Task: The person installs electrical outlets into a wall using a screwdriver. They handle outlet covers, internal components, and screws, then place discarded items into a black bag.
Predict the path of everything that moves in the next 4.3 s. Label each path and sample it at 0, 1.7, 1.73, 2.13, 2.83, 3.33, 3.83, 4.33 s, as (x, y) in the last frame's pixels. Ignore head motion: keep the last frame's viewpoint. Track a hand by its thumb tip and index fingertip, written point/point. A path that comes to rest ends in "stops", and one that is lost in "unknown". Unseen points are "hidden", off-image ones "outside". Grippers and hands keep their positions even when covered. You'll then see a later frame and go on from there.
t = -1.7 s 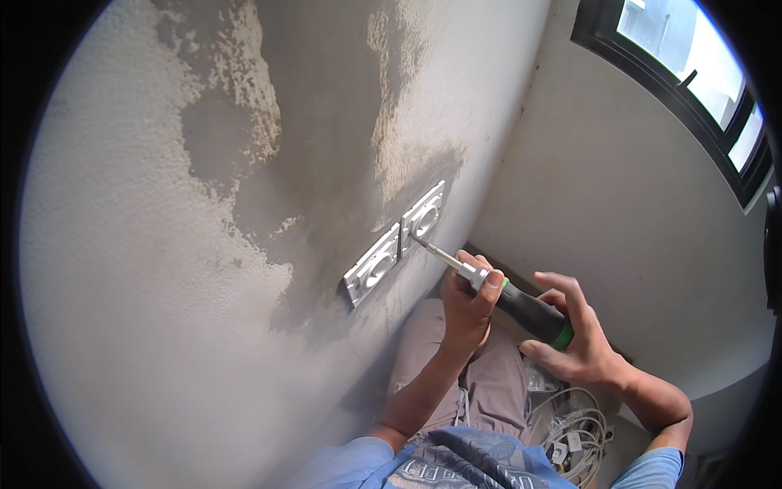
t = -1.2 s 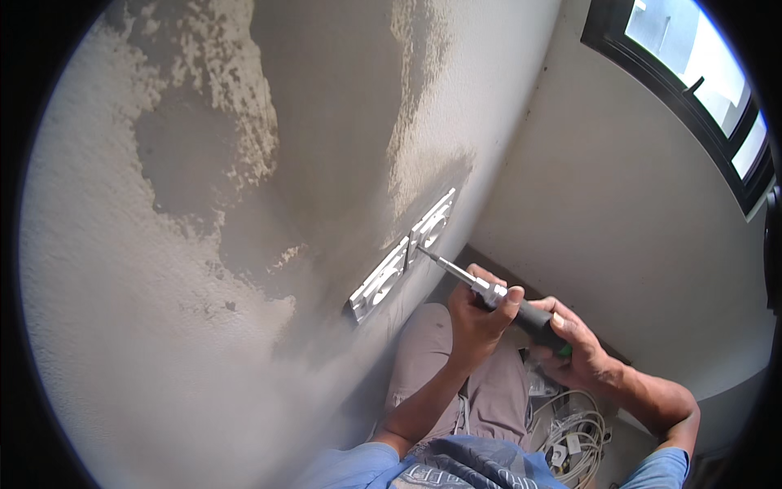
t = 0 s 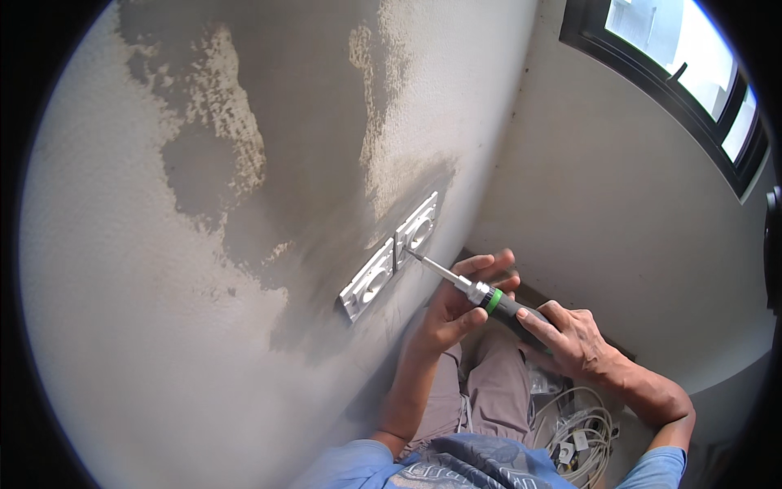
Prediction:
left hand: (491, 300)/(487, 259) (481, 297)/(473, 261) (478, 296)/(470, 259) (486, 351)/(463, 313) (466, 306)/(461, 262) (480, 312)/(483, 273) (494, 278)/(499, 269) (480, 284)/(481, 283)
right hand: (526, 347)/(520, 311) (535, 328)/(533, 294) (534, 329)/(532, 293) (516, 339)/(551, 292) (517, 335)/(528, 303) (522, 350)/(526, 304) (538, 334)/(545, 299) (510, 341)/(512, 311)

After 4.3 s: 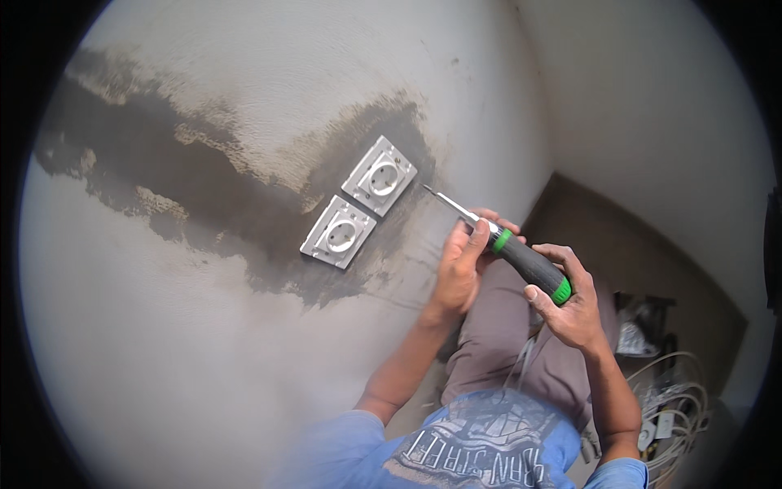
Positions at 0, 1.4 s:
green and black screwdriver: (507, 246) (419, 339)
left hand: (478, 220)/(494, 217) (508, 326)/(516, 331)
right hand: (526, 291)/(538, 251) (542, 359)/(541, 345)

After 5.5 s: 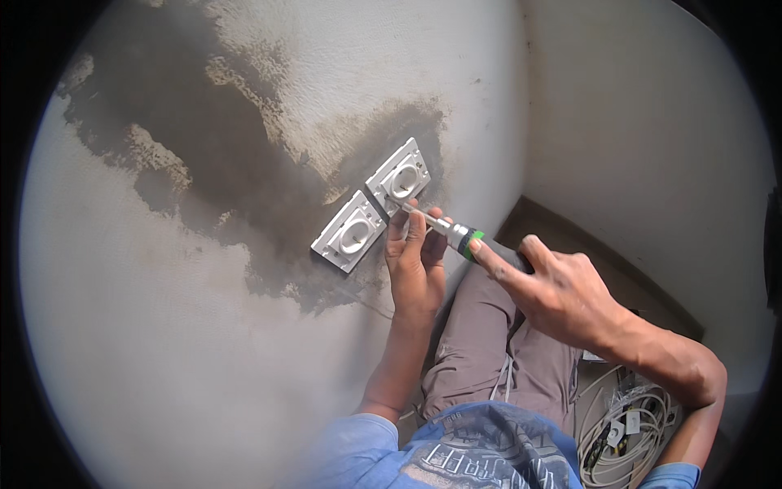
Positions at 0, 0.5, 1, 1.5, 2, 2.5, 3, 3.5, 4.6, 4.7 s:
green and black screwdriver: (470, 243) (479, 249) (483, 252) (488, 254) (485, 253) (482, 253) (484, 256) (477, 252) (488, 263) (448, 262)
left hand: (415, 218)/(413, 206) (429, 225)/(443, 212) (456, 256)/(478, 231) (462, 254)/(480, 236) (463, 249)/(476, 236) (459, 254)/(484, 235) (464, 260)/(486, 228) (453, 233)/(472, 226) (335, 191)/(396, 156) (354, 183)/(423, 142)
right hand: (517, 290)/(480, 246) (509, 287)/(504, 250) (506, 290)/(501, 247) (507, 294)/(505, 248) (515, 289)/(503, 249) (524, 265)/(500, 250) (504, 300)/(497, 250) (517, 271)/(496, 261) (499, 220)/(484, 221) (457, 227)/(449, 221)

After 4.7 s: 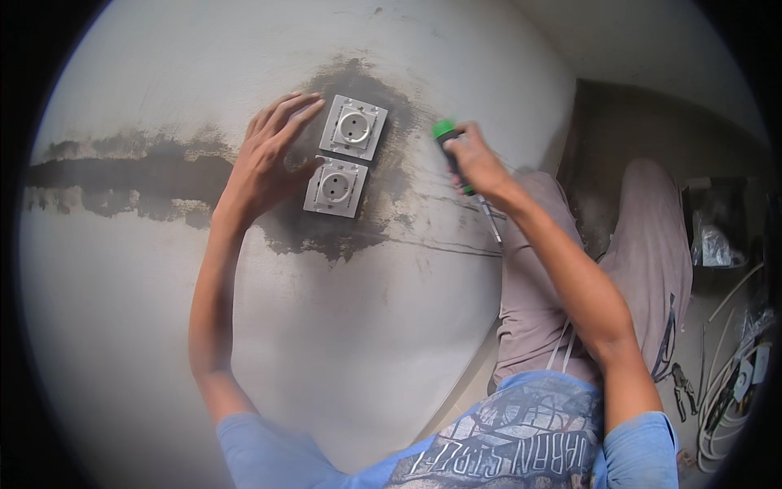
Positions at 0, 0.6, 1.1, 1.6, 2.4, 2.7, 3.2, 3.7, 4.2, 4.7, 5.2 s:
green and black screwdriver: (464, 178) (441, 171) (432, 162) (425, 168) (413, 128) (408, 118) (411, 114) (410, 110) (407, 106) (405, 114) (406, 102)
left hand: (310, 157)/(326, 102) (343, 161)/(364, 102) (333, 160)/(361, 102) (320, 168)/(354, 107) (327, 173)/(355, 111) (329, 172)/(359, 110) (345, 198)/(360, 208) (373, 176)/(380, 165) (370, 171)/(381, 159) (369, 172)/(374, 166) (370, 170)/(383, 158)
right hand: (448, 140)/(451, 138) (409, 171)/(404, 140) (399, 169)/(388, 138) (392, 174)/(380, 143) (376, 149)/(407, 123) (373, 140)/(401, 112) (374, 140)/(402, 110) (377, 139)/(403, 109) (379, 137)/(399, 106) (377, 142)/(400, 112) (378, 134)/(399, 103)

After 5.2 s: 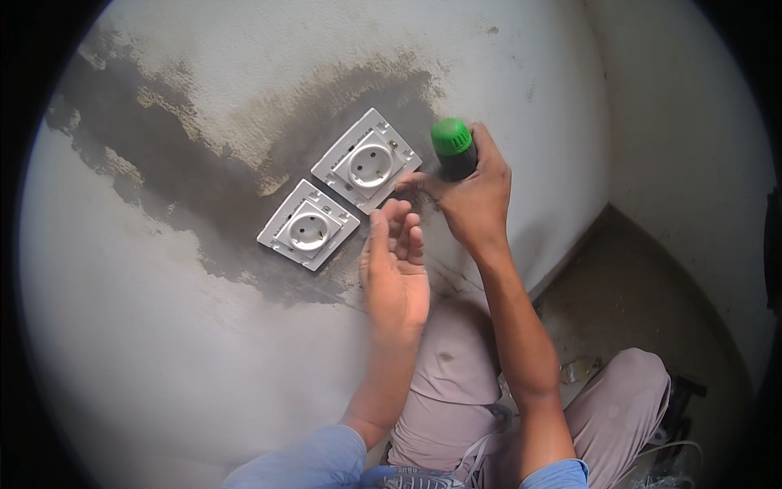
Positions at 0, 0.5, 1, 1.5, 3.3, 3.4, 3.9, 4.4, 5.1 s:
green and black screwdriver: (458, 159) (462, 155) (722, 176) (632, 351) (478, 287) (481, 289) (482, 288) (488, 295) (490, 286)
left hand: (367, 217)/(389, 207) (375, 207)/(394, 200) (390, 205)/(412, 198) (398, 211)/(420, 205) (396, 215)/(418, 208) (396, 215)/(419, 208) (400, 214)/(419, 203) stops
right hand: (401, 178)/(448, 153) (421, 171)/(460, 132) (742, 177)/(748, 166) (668, 399)/(655, 353) (494, 364)/(522, 297) (495, 364)/(528, 300) (513, 338)/(530, 291) (529, 341)/(535, 297) (534, 328)/(533, 289)

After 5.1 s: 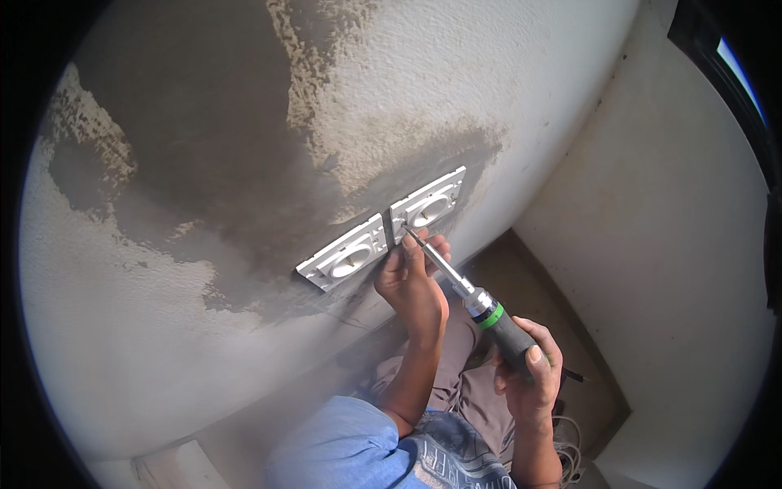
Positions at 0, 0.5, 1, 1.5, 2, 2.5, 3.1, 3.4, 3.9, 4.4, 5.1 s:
left hand: (406, 237)/(423, 229) (406, 235)/(422, 228) (406, 235)/(421, 228) (396, 241)/(406, 229) (391, 236)/(407, 227) (396, 234)/(411, 225) (405, 233)/(418, 223) (407, 237)/(423, 231) (405, 233)/(419, 226) stops
right hand: (535, 350)/(513, 319) (516, 364)/(545, 324) (510, 373)/(528, 335) (506, 367)/(524, 335) (506, 379)/(525, 337) (503, 375)/(505, 339) (509, 370)/(527, 316) (489, 391)/(506, 337) (502, 372)/(517, 326) (496, 387)/(534, 319) (513, 371)/(546, 313)

